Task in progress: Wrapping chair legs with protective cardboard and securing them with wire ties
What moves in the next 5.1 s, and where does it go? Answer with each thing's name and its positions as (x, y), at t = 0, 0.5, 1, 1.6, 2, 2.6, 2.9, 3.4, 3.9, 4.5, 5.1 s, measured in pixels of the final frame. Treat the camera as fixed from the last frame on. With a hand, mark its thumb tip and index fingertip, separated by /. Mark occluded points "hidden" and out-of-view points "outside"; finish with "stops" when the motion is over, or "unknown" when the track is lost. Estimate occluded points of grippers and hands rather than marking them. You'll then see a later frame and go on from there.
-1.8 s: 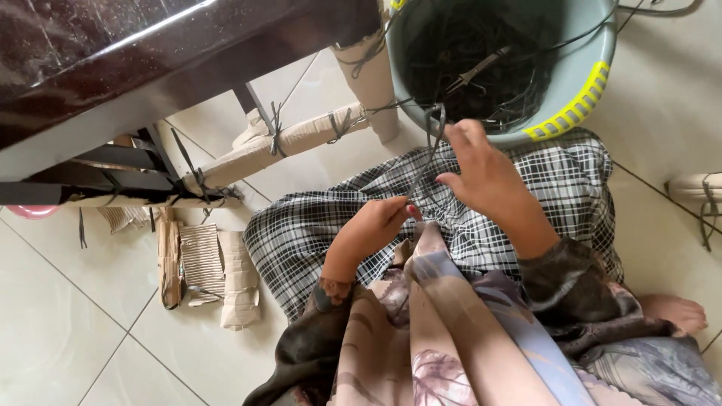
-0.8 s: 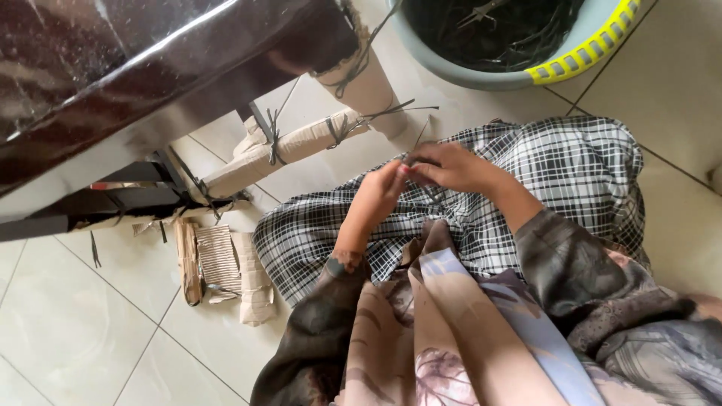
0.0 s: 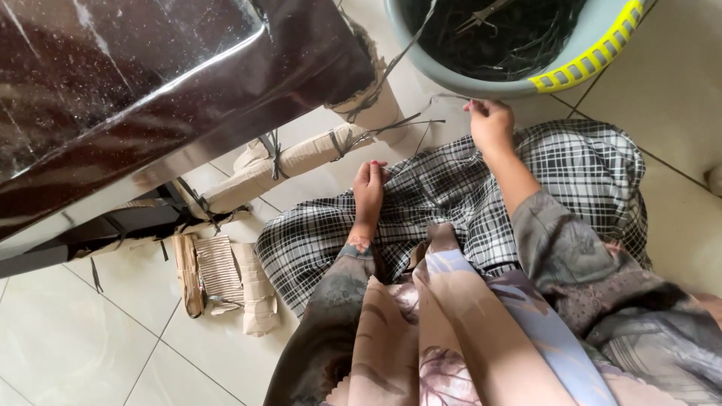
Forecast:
black plastic tie strip: (442, 97) (407, 106) (412, 91) (402, 106) (406, 98) (412, 97) (410, 93) (404, 102) (372, 138) (385, 144) (406, 144)
left hand: (374, 160)/(386, 162) (372, 162)/(373, 155) (371, 165)/(356, 153) (377, 168)/(364, 154) (373, 164)/(365, 153) (371, 167)/(363, 154) (374, 170)/(365, 156) (368, 153)/(355, 148) (369, 157)/(363, 155) (391, 162)/(389, 161) (397, 156)/(399, 154)
right hand: (473, 103)/(465, 108) (411, 102)/(408, 101) (420, 106)/(422, 97) (412, 100)/(400, 106) (409, 100)/(396, 97) (430, 113)/(428, 96) (427, 93)/(420, 92) (424, 93)/(412, 98) (411, 116)/(417, 106) (423, 124)/(424, 126) (420, 139)/(419, 146)

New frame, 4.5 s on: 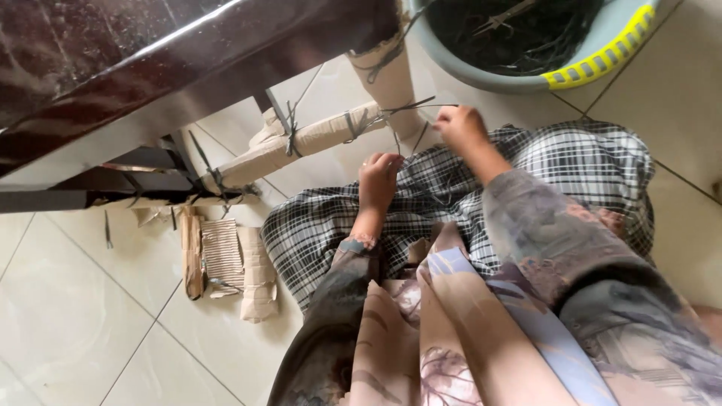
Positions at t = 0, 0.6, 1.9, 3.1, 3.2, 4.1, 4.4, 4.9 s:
black plastic tie strip: (397, 142) (417, 144) (412, 149) (419, 138) (420, 137) (407, 137) (404, 137) (402, 146)
left hand: (402, 160)/(400, 158) (408, 155)/(411, 153) (400, 162)/(390, 134) (412, 157)/(409, 160) (417, 157)/(414, 155) (412, 146)/(413, 147) (406, 146)/(404, 148) (396, 143)/(388, 141)
right hand: (436, 126)/(436, 128) (431, 141)/(430, 148) (452, 155)/(441, 157) (437, 151)/(431, 154) (436, 153)/(431, 155) (420, 134)/(407, 132) (414, 143)/(406, 140) (411, 148)/(404, 148)

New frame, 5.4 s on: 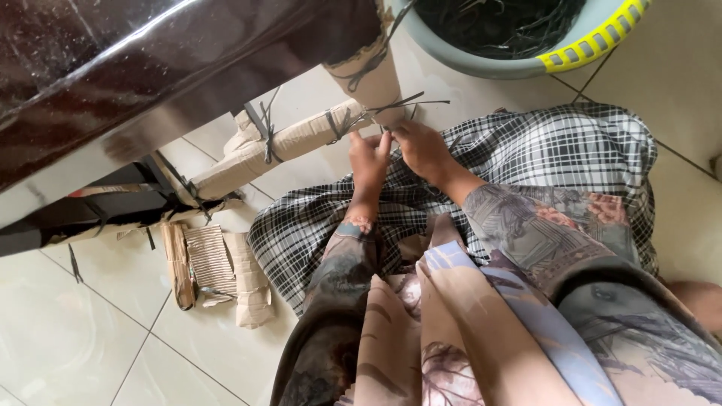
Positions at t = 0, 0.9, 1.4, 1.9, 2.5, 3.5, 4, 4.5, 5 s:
black plastic tie strip: (389, 129) (390, 132) (391, 124) (399, 124) stops
left hand: (386, 133)/(361, 124) (402, 137)/(397, 133) (372, 133)/(381, 138) (396, 130)/(376, 143) (406, 125)/(399, 126) (409, 123)/(400, 123) (405, 124)/(397, 126) (403, 125)/(393, 127) (398, 126)/(392, 131)
right hand: (395, 133)/(393, 135) (398, 137)/(396, 140) (414, 120)/(411, 125) (413, 110)/(415, 113) (413, 125)/(410, 129) (403, 144)/(404, 134) (407, 136)/(402, 129) (396, 136)/(400, 132) (393, 125)/(402, 130)

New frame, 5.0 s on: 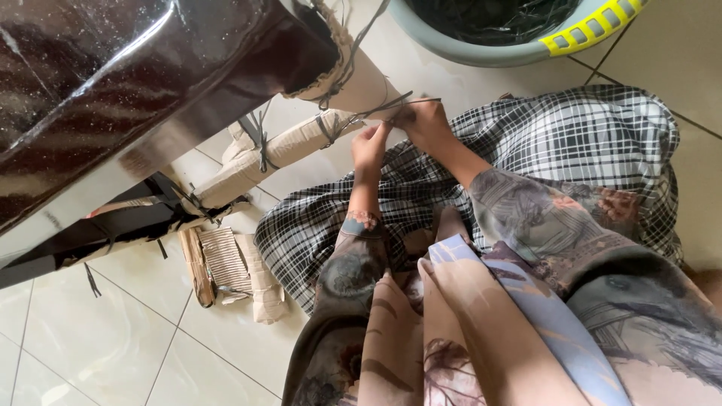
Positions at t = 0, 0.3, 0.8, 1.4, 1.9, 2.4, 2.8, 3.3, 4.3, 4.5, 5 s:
dark brown wooden chair: (156, 111) (156, 111) (156, 111) (156, 111) (156, 111) (156, 111) (156, 111) (156, 111) (156, 111) (156, 111) (35, 184)
left hand: (394, 118)/(388, 122) (394, 125)/(392, 123) (399, 125)/(393, 124) (385, 128)/(382, 129) (392, 119)/(392, 116) (396, 124)/(393, 122) (387, 124)/(382, 123) (411, 148)/(410, 144) (391, 162)/(399, 165) (368, 164)/(357, 149) (313, 146)/(250, 143)
right hand: (387, 118)/(397, 122) (397, 123)/(398, 122) (390, 120)/(395, 118) (396, 119)/(400, 111) (400, 108)/(399, 106) (398, 115)/(397, 113) (399, 109)/(406, 103) (440, 120)/(425, 95) (472, 54)/(489, 13) (421, 82)/(428, 43) (361, 96)/(353, 53)

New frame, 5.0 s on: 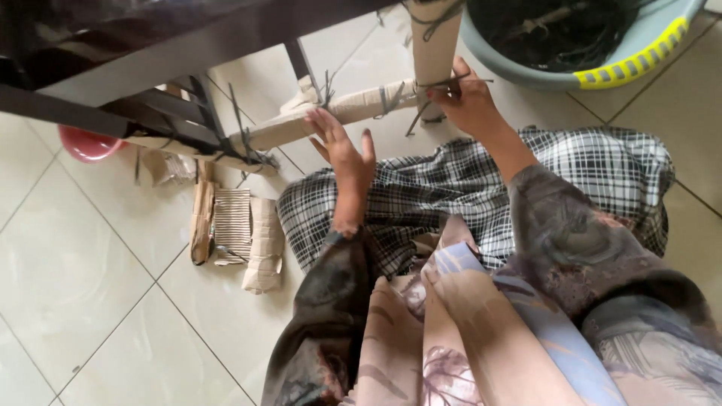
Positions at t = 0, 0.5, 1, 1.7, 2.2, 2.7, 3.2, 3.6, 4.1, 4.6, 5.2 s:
dark brown wooden chair: (214, 39) (223, 47) (192, 65) (138, 58) (157, 13) (157, 13) (157, 13) (157, 13) (157, 13) (157, 13) hidden
gray basin with yellow handles: (575, 16) (575, 16) (575, 16) (575, 16) (575, 16) (566, 35) (603, 59) (708, 34) outside outside outside
left hand: (367, 131)/(317, 110) (373, 143)/(319, 124) (319, 155)/(266, 128) (343, 174)/(296, 162) (420, 200)/(420, 180) (433, 210)/(434, 200) (448, 208)/(446, 195) (475, 210)/(472, 186) (447, 183)/(455, 176) (456, 94)/(474, 60) (679, 203)/(688, 196)
right hand: (430, 92)/(432, 56) (417, 114)/(429, 91) (373, 145)/(380, 117) (351, 166)/(350, 130) (521, 52)/(550, 20) (524, 137)/(510, 126) (582, 132)/(558, 122) (637, 159)/(612, 152) (718, 202)/(689, 192) outside outside

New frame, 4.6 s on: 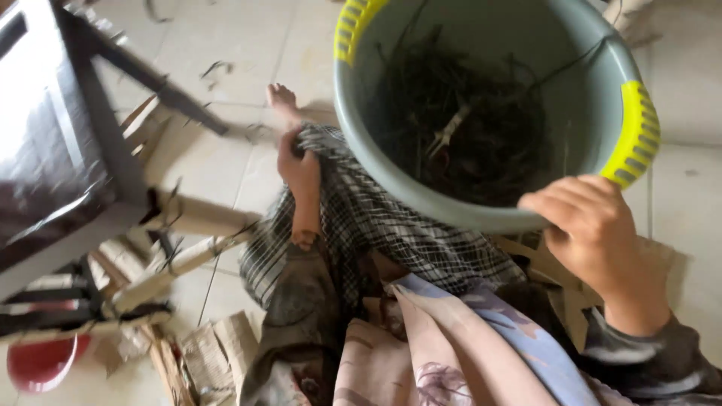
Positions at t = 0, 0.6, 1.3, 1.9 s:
gray basin with yellow handles: (491, 101) (617, 176) (665, 196) outside
left hand: (305, 152)/(302, 128) (473, 135)/(479, 129) (531, 169)/(528, 140) (577, 140)/(595, 111)
right hand: (555, 209)/(525, 205) (625, 292)/(603, 270) (629, 283)/(613, 286) (600, 122)/(663, 87)

